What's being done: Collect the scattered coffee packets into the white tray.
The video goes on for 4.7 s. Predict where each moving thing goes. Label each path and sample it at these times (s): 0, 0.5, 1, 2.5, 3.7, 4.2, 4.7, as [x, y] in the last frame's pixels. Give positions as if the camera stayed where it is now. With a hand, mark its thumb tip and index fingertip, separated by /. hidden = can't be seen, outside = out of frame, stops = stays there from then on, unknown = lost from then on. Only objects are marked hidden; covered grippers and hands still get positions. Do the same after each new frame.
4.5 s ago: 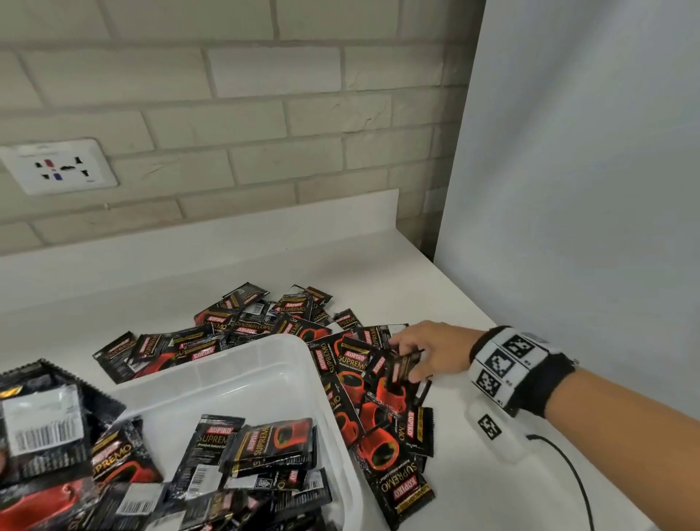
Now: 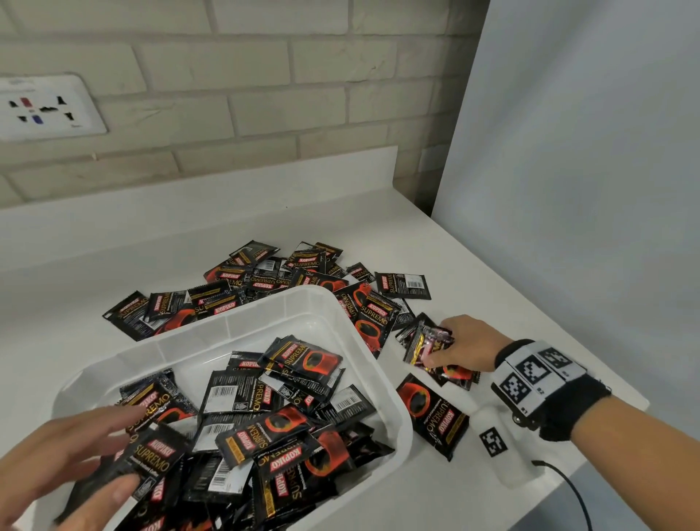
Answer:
bunch of black coffee packets: [437, 353] [434, 415] [428, 332] [137, 415] [199, 365] stops
stack of black coffee packets: [372, 315] [372, 315] [372, 315] [365, 306] [300, 285] [187, 313] [174, 353]
small bunch of black coffee packets: [402, 286] [402, 286] hidden hidden hidden [402, 275] [410, 308]
right hand: [421, 360]/[431, 347] [410, 428]/[425, 400] [408, 319]/[416, 287] [361, 318]/[371, 277] [338, 223]/[334, 237] [400, 279]/[395, 257] [411, 314]/[402, 295]

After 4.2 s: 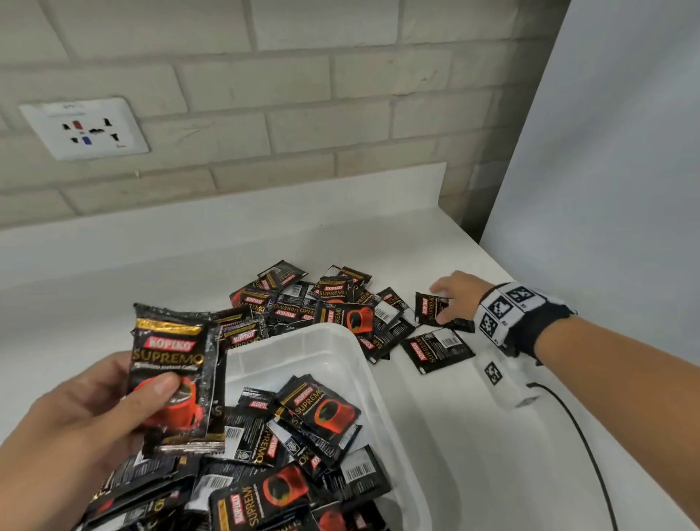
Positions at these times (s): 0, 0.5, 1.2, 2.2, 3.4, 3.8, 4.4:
stack of black coffee packets: [175, 378] [170, 406] [266, 385] [196, 413] [159, 406] [131, 410] [87, 416]
small bunch of black coffee packets: [440, 311] [445, 355] [373, 345] hidden hidden hidden hidden
bunch of black coffee packets: hidden hidden hidden [345, 312] [339, 299] [342, 295] [302, 354]
left hand: [182, 398]/[185, 374] [182, 435]/[167, 431] [277, 379]/[273, 357] [198, 397]/[189, 373] [184, 413]/[164, 375] unknown
right hand: [437, 318]/[433, 290] [446, 365]/[437, 338] [354, 339]/[361, 289] [347, 330]/[349, 301] [337, 313]/[337, 271] [336, 307]/[343, 269] [283, 367]/[255, 335]

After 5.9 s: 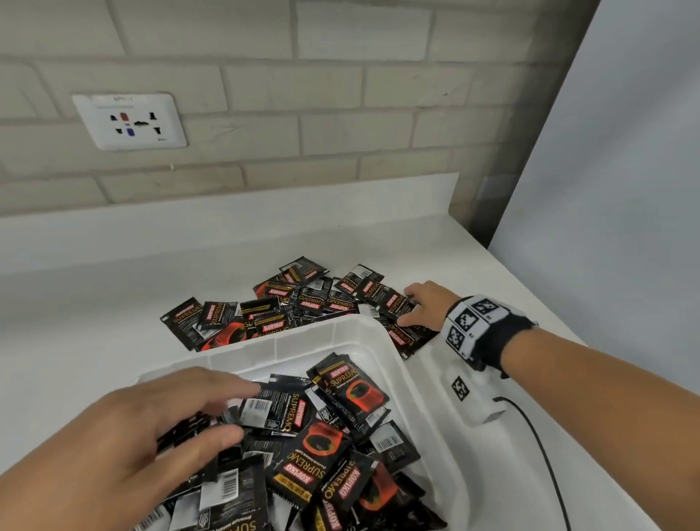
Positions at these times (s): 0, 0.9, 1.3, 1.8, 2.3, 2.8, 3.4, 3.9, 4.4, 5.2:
bunch of black coffee packets: [396, 307] [403, 308] [384, 299] [420, 313] [439, 275] [330, 494] [351, 456] [357, 448] stops
small bunch of black coffee packets: hidden hidden hidden [385, 323] [385, 323] [385, 323] [385, 323] [386, 323] [395, 332] [400, 348]
left hand: [234, 431]/[266, 391] [279, 422]/[297, 381] [279, 403]/[293, 370] [277, 400]/[294, 367] [274, 404]/[306, 335] [288, 451]/[320, 370] [255, 500]/[298, 396] [240, 463]/[268, 406] [252, 437]/[279, 380] [280, 398]/[301, 354]
right hand: [396, 321]/[404, 294] [401, 323]/[388, 286] [381, 310]/[388, 282] [406, 322]/[422, 308] [424, 283]/[438, 269] [371, 493]/[336, 460] [370, 435]/[341, 389] [381, 322]/[375, 298] [387, 336]/[387, 321] [385, 371]/[379, 318]

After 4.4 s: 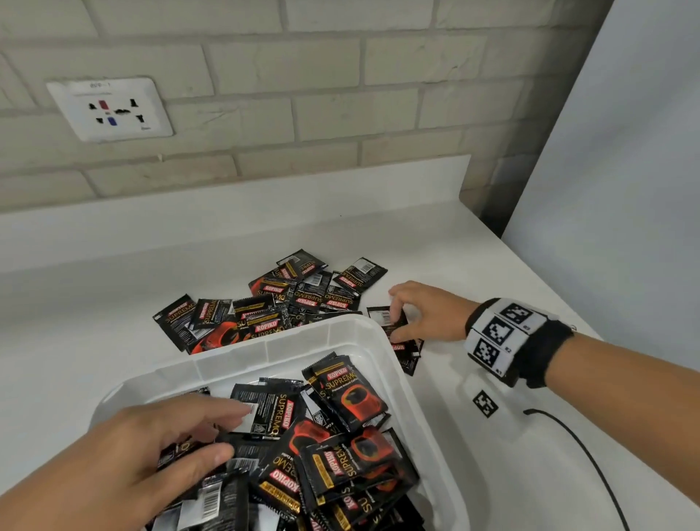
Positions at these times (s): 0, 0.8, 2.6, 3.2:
small bunch of black coffee packets: [396, 333] [401, 348] hidden hidden
left hand: [207, 478]/[254, 399] [236, 437]/[276, 372] unknown
right hand: [387, 337]/[388, 320] [385, 373]/[380, 315] unknown

